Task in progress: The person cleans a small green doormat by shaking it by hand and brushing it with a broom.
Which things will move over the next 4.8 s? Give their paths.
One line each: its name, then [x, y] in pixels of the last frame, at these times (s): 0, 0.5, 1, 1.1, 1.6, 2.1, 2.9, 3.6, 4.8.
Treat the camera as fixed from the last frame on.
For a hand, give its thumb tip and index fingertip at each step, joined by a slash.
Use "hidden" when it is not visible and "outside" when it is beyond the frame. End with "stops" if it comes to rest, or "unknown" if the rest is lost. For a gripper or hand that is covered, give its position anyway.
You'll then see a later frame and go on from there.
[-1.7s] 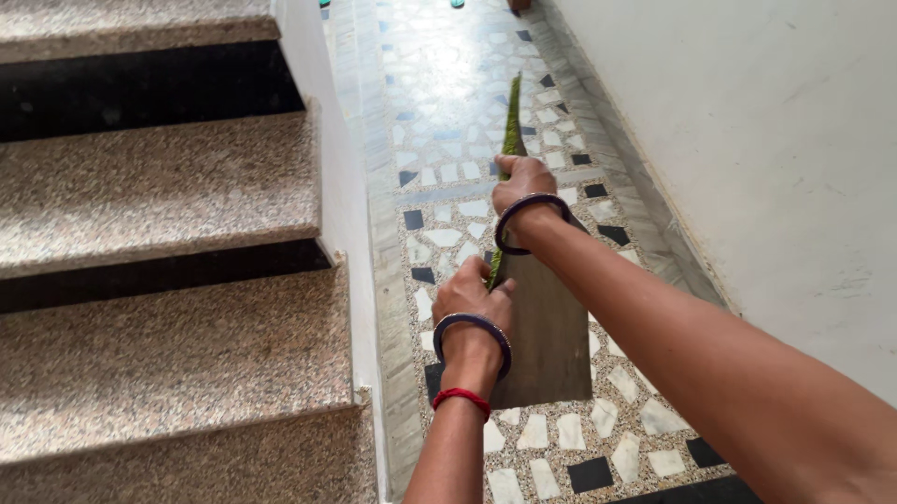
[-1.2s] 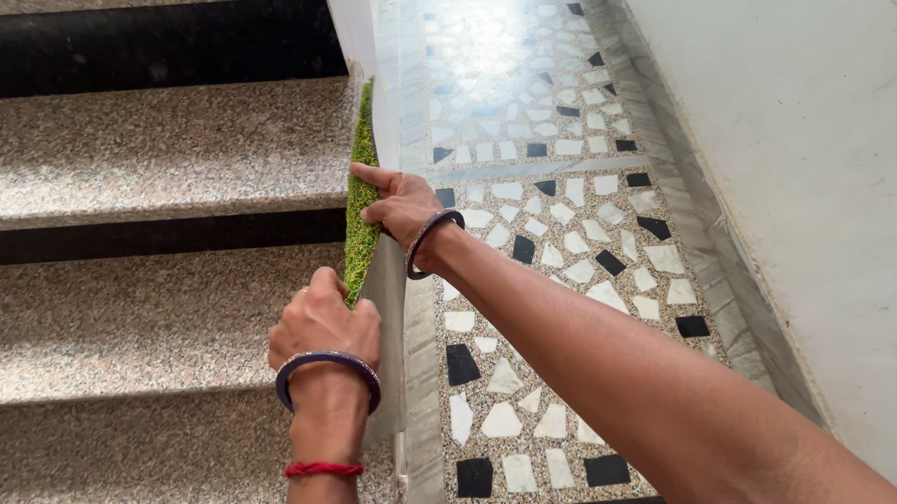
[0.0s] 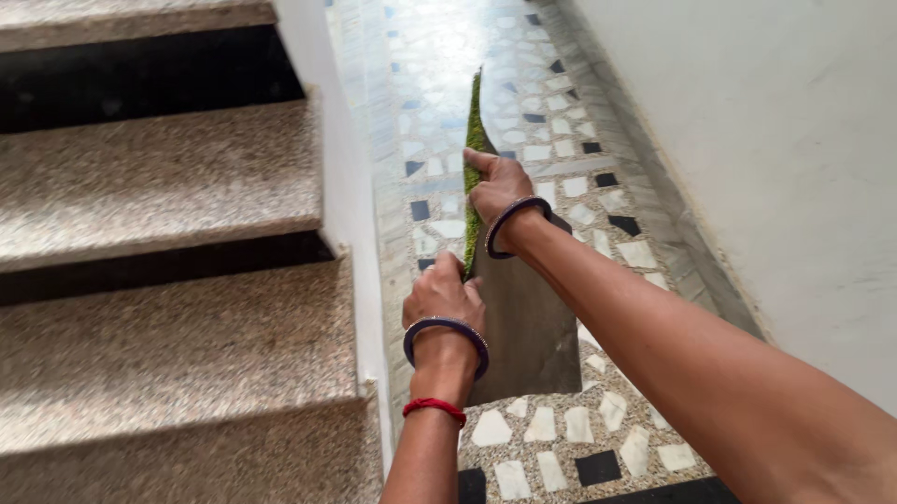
small green doormat: [502, 280] [331, 265] [387, 322] [388, 330] [418, 281] [409, 308] [466, 288] [434, 258] [412, 259]
left hand: [472, 279]/[457, 274] [338, 315]/[297, 310] [425, 181]/[347, 190] [428, 196]/[378, 212] [380, 240]/[377, 260] [360, 388]/[346, 348] [431, 411]/[409, 364] [394, 419]/[385, 362] [372, 412]/[381, 368]
right hand: [472, 195]/[463, 148] [328, 221]/[322, 164] [379, 273]/[375, 246] [380, 295]/[379, 279] [450, 197]/[445, 168] [430, 223]/[446, 227] [423, 210]/[414, 184] [455, 215]/[458, 177] [444, 228]/[420, 195]

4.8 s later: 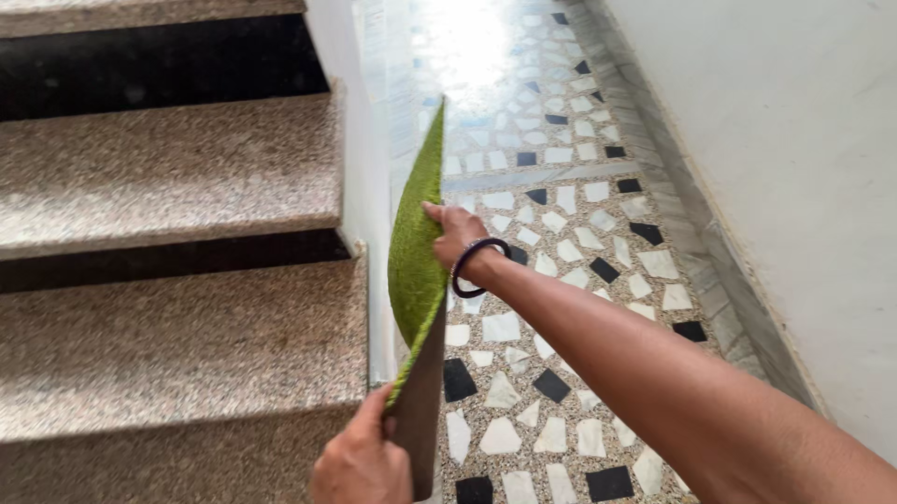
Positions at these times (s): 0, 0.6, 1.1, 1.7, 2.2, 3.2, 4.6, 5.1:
small green doormat: [421, 273] [576, 286] [374, 293] [488, 294] [428, 296] [549, 295] [545, 365] [566, 286]
left hand: [378, 432]/[388, 386] [525, 363]/[526, 337] [345, 444]/[343, 403] [443, 394]/[448, 361] [373, 453]/[374, 395] [536, 413]/[528, 330] [515, 445]/[514, 441] [522, 382]/[534, 343]
right hand: [453, 241]/[430, 207] [561, 202]/[568, 202] [375, 248]/[346, 187] [505, 216]/[508, 195] [418, 239]/[401, 199] [541, 227]/[550, 228] [554, 305]/[561, 299] [592, 194]/[606, 193]

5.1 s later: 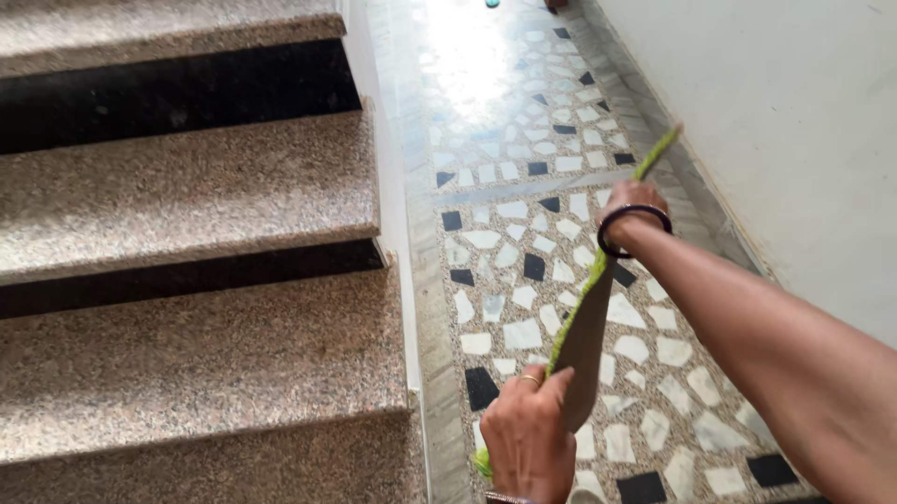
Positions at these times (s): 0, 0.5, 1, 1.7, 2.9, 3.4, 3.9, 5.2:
small green doormat: [591, 308] [394, 278] [491, 216] [443, 257] [568, 262] [415, 237] [522, 228] [505, 241]
left hand: [553, 413]/[566, 372] [362, 401]/[368, 388] [479, 336]/[490, 301] [427, 354]/[427, 314] [535, 321]/[534, 273] [408, 358]/[419, 328] [519, 330]/[523, 301] [513, 357]/[509, 328]
right hand: [612, 211]/[626, 211] [382, 199]/[381, 150] [507, 190]/[497, 165] [414, 200]/[406, 166] [536, 168]/[539, 157] [417, 194]/[412, 153] [534, 165]/[539, 146] [500, 189]/[526, 169]

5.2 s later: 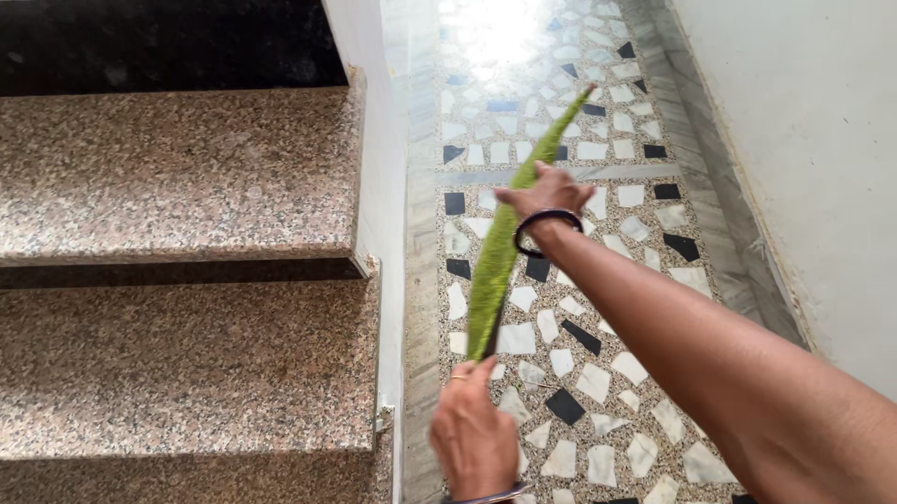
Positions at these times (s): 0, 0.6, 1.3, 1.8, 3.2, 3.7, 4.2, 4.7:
small green doormat: [496, 259] [459, 299] [492, 280] [537, 300] [522, 304] [406, 294] [560, 289] [496, 323]
left hand: [486, 399]/[487, 364] [441, 408]/[407, 383] [533, 398]/[488, 379] [539, 375]/[501, 380] [526, 374]/[483, 369] [388, 398]/[383, 392] [535, 395]/[531, 382] [426, 423]/[436, 418]
right hand: [499, 196]/[532, 173] [413, 155]/[450, 182] [505, 174]/[524, 202] [502, 191]/[538, 189] [492, 188]/[516, 178] [412, 178]/[426, 168] [587, 190]/[583, 188] [479, 191]/[458, 197]

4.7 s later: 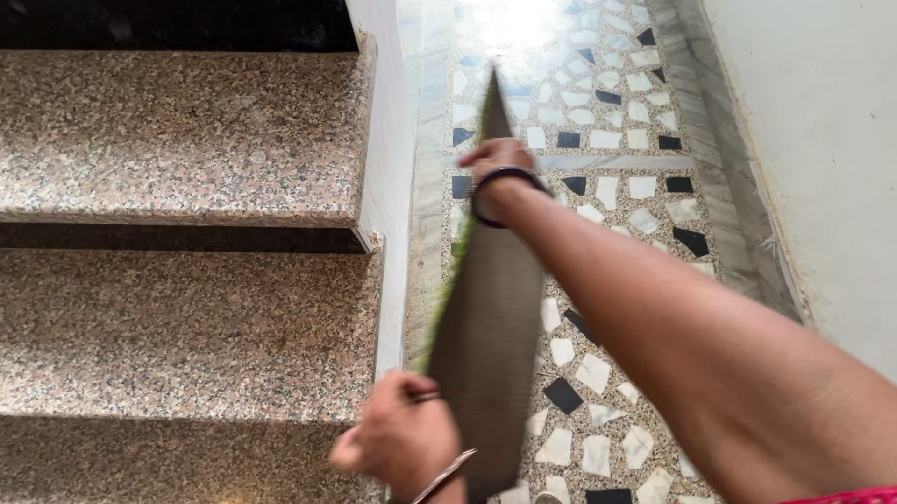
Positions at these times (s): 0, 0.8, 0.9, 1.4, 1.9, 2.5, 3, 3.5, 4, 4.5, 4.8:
small green doormat: [491, 294] [520, 256] [553, 261] [490, 286] [419, 246] [565, 287] [594, 248] [542, 257] [579, 241] [607, 234] [515, 244]
left hand: [415, 389]/[424, 385] [499, 376]/[492, 365] [534, 374]/[526, 363] [432, 382]/[413, 377] [389, 385]/[370, 377] [481, 372]/[490, 354] [473, 235]/[485, 230] [442, 232]/[441, 214] unknown
right hand: [481, 159]/[459, 165] [547, 163]/[538, 160] [582, 157]/[568, 156] [484, 160]/[467, 162] [442, 159]/[426, 138] [609, 171]/[611, 178] [720, 176]/[723, 174] [680, 156]/[668, 166] [717, 170]/[715, 178] [716, 250]/[720, 254] [564, 343]/[571, 346]

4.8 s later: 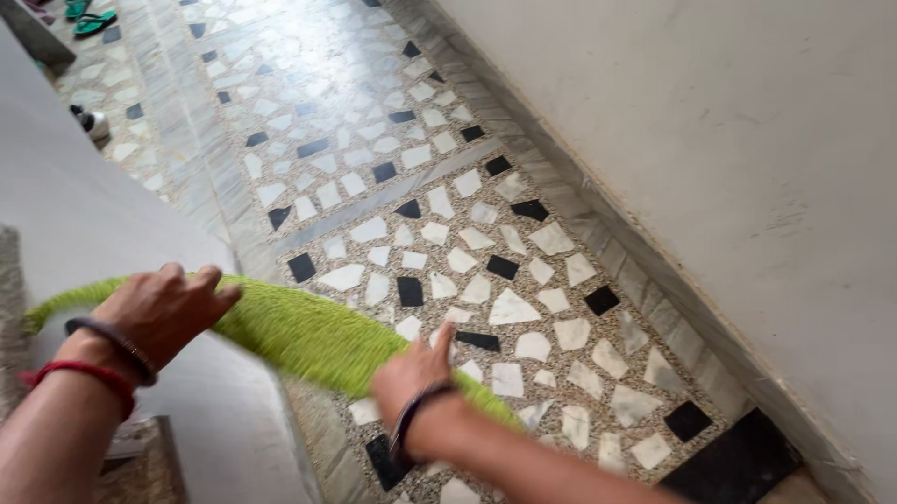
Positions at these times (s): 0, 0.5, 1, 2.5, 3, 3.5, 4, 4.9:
small green doormat: [301, 333] [170, 388] [200, 234] [228, 305] [389, 341] [248, 443] [175, 457] outside
left hand: [194, 302]/[226, 285] [91, 346]/[88, 338] [102, 200]/[114, 186] outside [263, 427]/[267, 414] outside outside outside
right hand: [394, 409]/[407, 404] outside [337, 407]/[337, 403] [313, 215]/[306, 222] [414, 159]/[405, 167] [156, 227]/[140, 237] [146, 250]/[121, 258] [432, 293]/[408, 307]

